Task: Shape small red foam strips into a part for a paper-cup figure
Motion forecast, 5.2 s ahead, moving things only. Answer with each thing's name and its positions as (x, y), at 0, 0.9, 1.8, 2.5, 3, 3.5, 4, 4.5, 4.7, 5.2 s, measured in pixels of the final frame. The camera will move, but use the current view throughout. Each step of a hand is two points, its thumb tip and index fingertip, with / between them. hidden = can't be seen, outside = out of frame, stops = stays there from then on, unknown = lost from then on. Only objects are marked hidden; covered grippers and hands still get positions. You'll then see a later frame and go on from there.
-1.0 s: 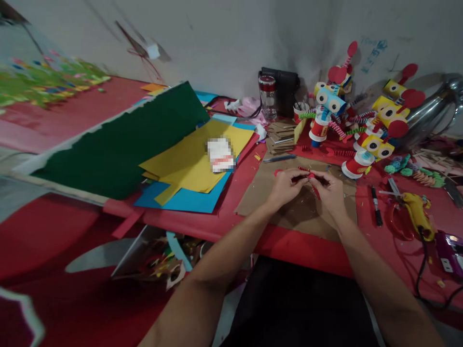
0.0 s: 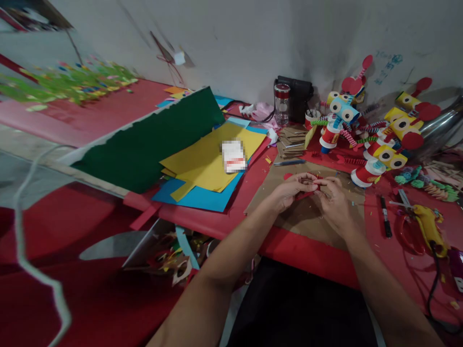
left hand: (320, 189)/(316, 182) (318, 192)/(315, 183) (317, 189)/(313, 180) (319, 194)/(320, 179) (323, 193)/(322, 184) (319, 184)/(318, 172) (321, 184)/(323, 178) (315, 178)/(315, 172) stops
right hand: (316, 189)/(313, 184) (314, 190)/(312, 188) (312, 190)/(307, 183) (318, 185)/(312, 182) (320, 187)/(314, 184) (322, 182)/(318, 178) (321, 182)/(319, 176) (326, 179)/(323, 169) (318, 184)/(320, 170) (317, 189)/(312, 181)

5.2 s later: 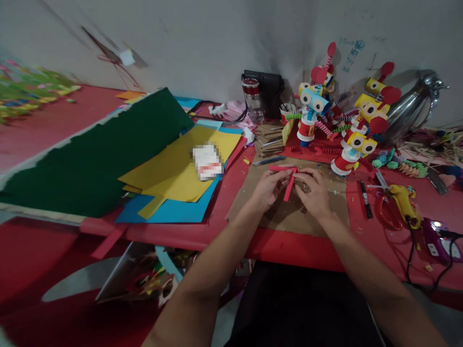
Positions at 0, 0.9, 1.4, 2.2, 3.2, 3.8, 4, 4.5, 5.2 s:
left hand: (293, 172)/(292, 167) (299, 176)/(297, 173) (299, 180)/(296, 172) (297, 179)/(293, 177) (299, 175)/(295, 170) (301, 178)/(299, 168) (302, 180)/(301, 172) (297, 178)/(299, 174) (281, 165)/(278, 165)
right hand: (297, 183)/(290, 176) (299, 176)/(301, 177) (300, 177)/(303, 174) (300, 178)/(305, 177) (297, 178)/(298, 171) (299, 178)/(300, 172) (298, 179)/(298, 173) (296, 179)/(296, 177) (312, 168)/(310, 175)

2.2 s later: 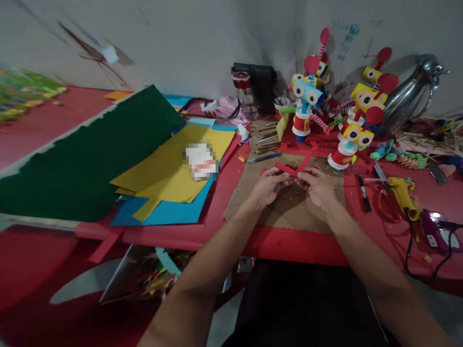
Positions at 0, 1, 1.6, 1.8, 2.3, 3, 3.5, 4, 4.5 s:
red foam strips folded into a spring: (297, 173) (296, 169) (297, 169) (294, 169) (291, 170) (282, 163) (290, 159) (300, 164) (302, 165)
left hand: (292, 175)/(289, 173) (294, 171)/(291, 166) (296, 174)/(294, 163) (297, 176)/(297, 168) (293, 174)/(295, 170) (277, 161)/(273, 161) (289, 161)/(284, 159) (301, 167)/(296, 164) (303, 170)/(299, 169)
right hand: (296, 173)/(301, 173) (293, 174)/(294, 167) (295, 174)/(296, 168) (293, 175)/(293, 169) (291, 175)/(292, 173) (307, 163)/(306, 171) (292, 175)/(296, 161) (302, 168)/(302, 170) (304, 168)/(304, 170)

